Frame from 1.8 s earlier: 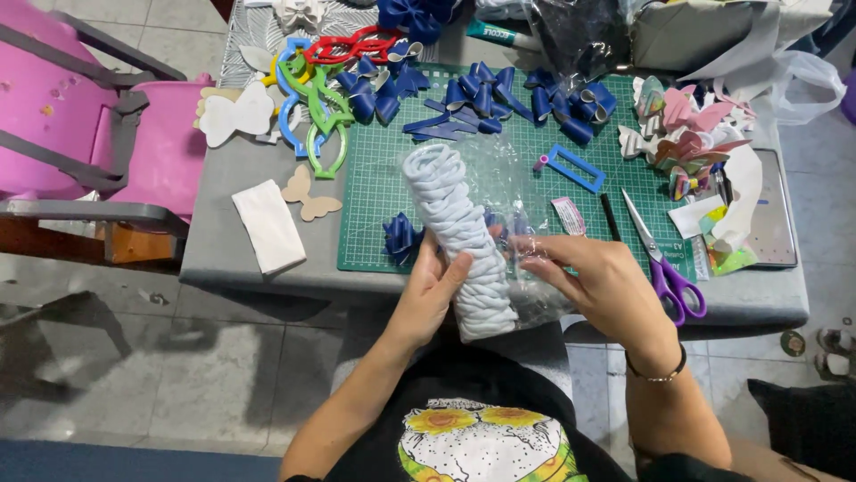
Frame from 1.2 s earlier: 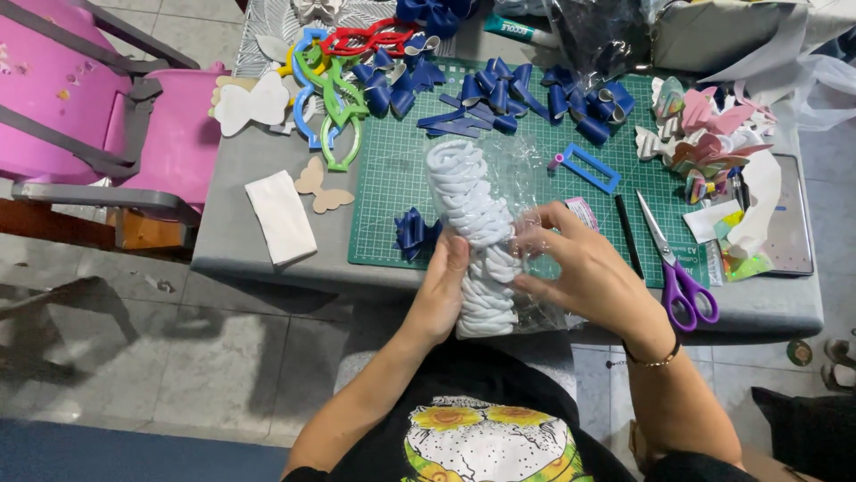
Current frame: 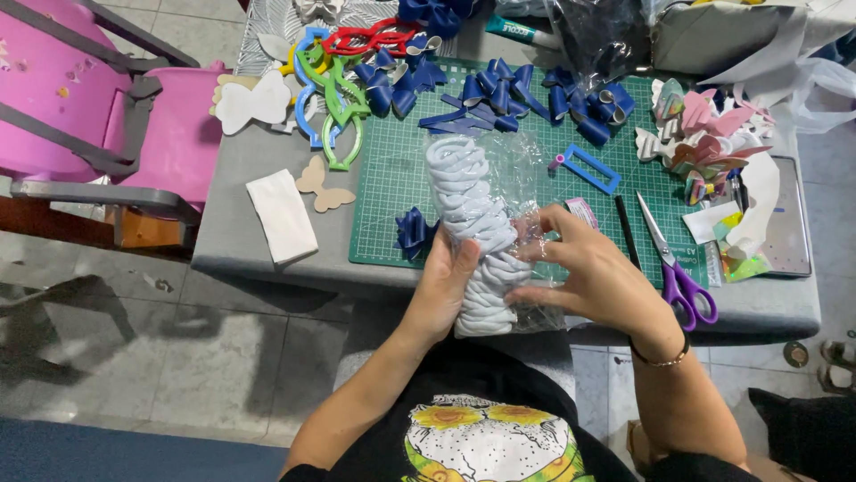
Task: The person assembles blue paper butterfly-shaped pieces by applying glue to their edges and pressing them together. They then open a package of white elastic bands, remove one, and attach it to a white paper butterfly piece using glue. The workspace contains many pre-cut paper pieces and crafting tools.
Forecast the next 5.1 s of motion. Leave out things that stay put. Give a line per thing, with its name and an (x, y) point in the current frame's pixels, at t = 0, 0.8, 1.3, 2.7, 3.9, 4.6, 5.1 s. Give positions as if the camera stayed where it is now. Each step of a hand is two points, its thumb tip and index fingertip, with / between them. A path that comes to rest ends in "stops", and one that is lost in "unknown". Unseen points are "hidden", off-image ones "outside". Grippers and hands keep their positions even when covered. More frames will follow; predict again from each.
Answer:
clear plastic bag of white elastic bands: (484, 237) (468, 231) (340, 252) outside hidden hidden hidden
small bunch of white elastic bands: (506, 272) (538, 237) (492, 139) (500, 145) stops
blue butterfly bow with white back: (416, 234) (416, 234) (416, 234) (416, 234) (446, 238) (454, 240) (447, 232)
left hand: (481, 243)/(467, 201) (447, 218)/(448, 192) (312, 251)/(318, 226) (354, 318)/(371, 308) (438, 248)/(439, 223) (440, 257)/(416, 197) (448, 256)/(420, 196)
right hand: (513, 297)/(513, 260) (542, 262)/(550, 241) (503, 163)/(510, 143) outside (532, 243)/(525, 224) (467, 253)/(477, 206) (526, 135)/(528, 124)

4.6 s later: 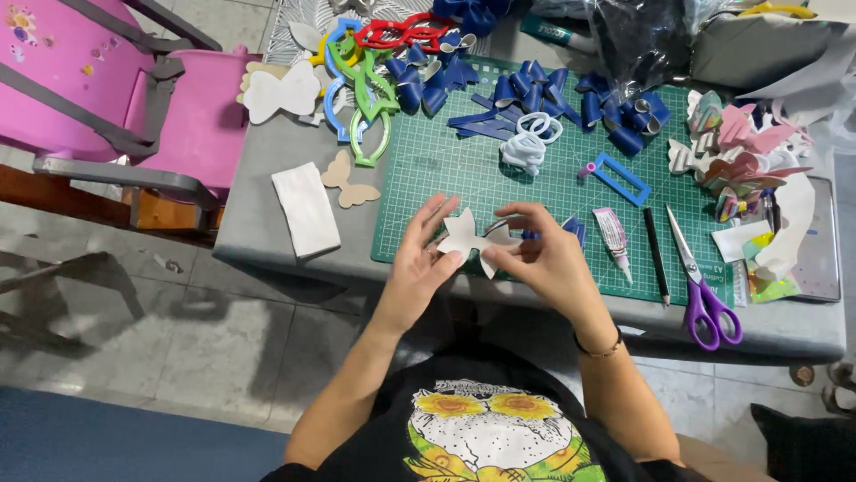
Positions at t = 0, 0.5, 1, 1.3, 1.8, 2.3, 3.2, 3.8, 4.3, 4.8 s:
small glue tube: (613, 241) (613, 241) (607, 231) (657, 201) (572, 210) (521, 209) (505, 208) (503, 207) (506, 209) (511, 211)
blue butterfly bow with white back: (476, 242) (469, 233) stops
left hand: (463, 259)/(440, 196) (469, 258)/(444, 196) (442, 265)/(423, 214) (466, 281)/(462, 246) (512, 311)/(478, 232) (510, 308)/(486, 234) (499, 308)/(484, 249) (499, 309)/(484, 249) (499, 309)/(485, 246) (499, 309)/(488, 241)
right hand: (488, 256)/(500, 209) (555, 140)/(558, 128) (611, 248)/(626, 241) (664, 216)/(671, 216) (581, 220)/(580, 199) (517, 214)/(512, 204) (487, 214)/(485, 210) stops

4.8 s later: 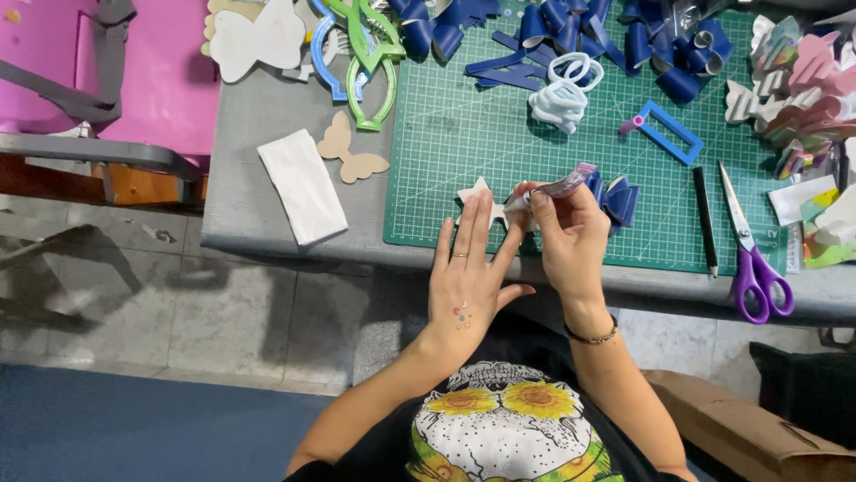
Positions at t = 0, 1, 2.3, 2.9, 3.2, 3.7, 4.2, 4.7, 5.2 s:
small glue tube: (556, 189) (691, 189) stops
single white elastic band: (570, 67) (570, 67) (540, 154) (520, 193) (517, 192) (514, 198) (508, 193) (506, 188) (509, 196)
blue butterfly bow with white back: (495, 209) (511, 202) (523, 202) stops
left hand: (531, 292)/(522, 220) (557, 290)/(541, 210) (540, 157)/(534, 154) (508, 192)/(508, 192) (504, 196)/(503, 193) (501, 196)/(500, 191) (494, 197)/(492, 188) (509, 185)/(513, 195) (502, 209)/(514, 192)
right hand: (530, 190)/(526, 186) (678, 159)/(692, 153) (560, 160)/(564, 152) (537, 197)/(544, 191) (535, 196)/(538, 190) (527, 200)/(532, 196) (522, 200)/(530, 190) (523, 201)/(531, 173) (518, 204)/(530, 170)

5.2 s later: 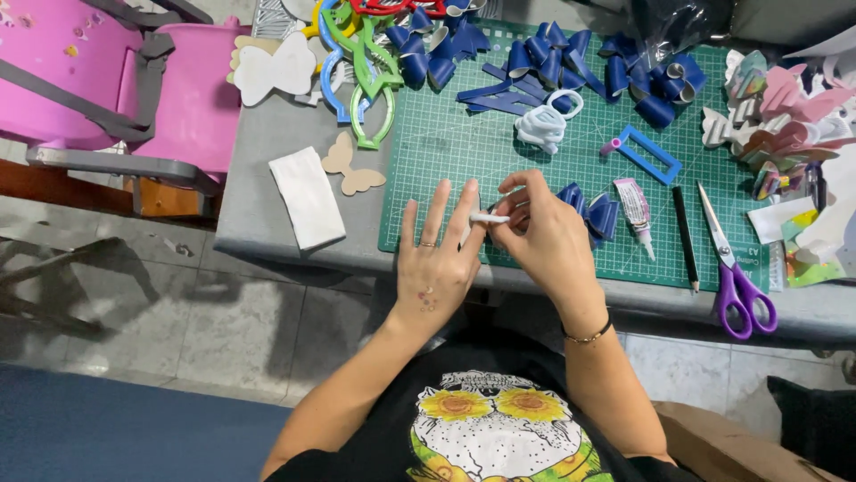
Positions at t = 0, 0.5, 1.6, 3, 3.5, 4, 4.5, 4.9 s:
narrow blue strip with white back: hidden hidden hidden (502, 88) (553, 222) (539, 232) stops
left hand: (474, 229)/(485, 213) (471, 241)/(484, 214) (466, 240)/(481, 212) (464, 248)/(476, 226) stops
right hand: (493, 224)/(502, 194) (504, 230)/(509, 195) (539, 243)/(532, 271) (508, 105)/(529, 79) (537, 249)/(546, 234) (523, 250)/(534, 244) stops

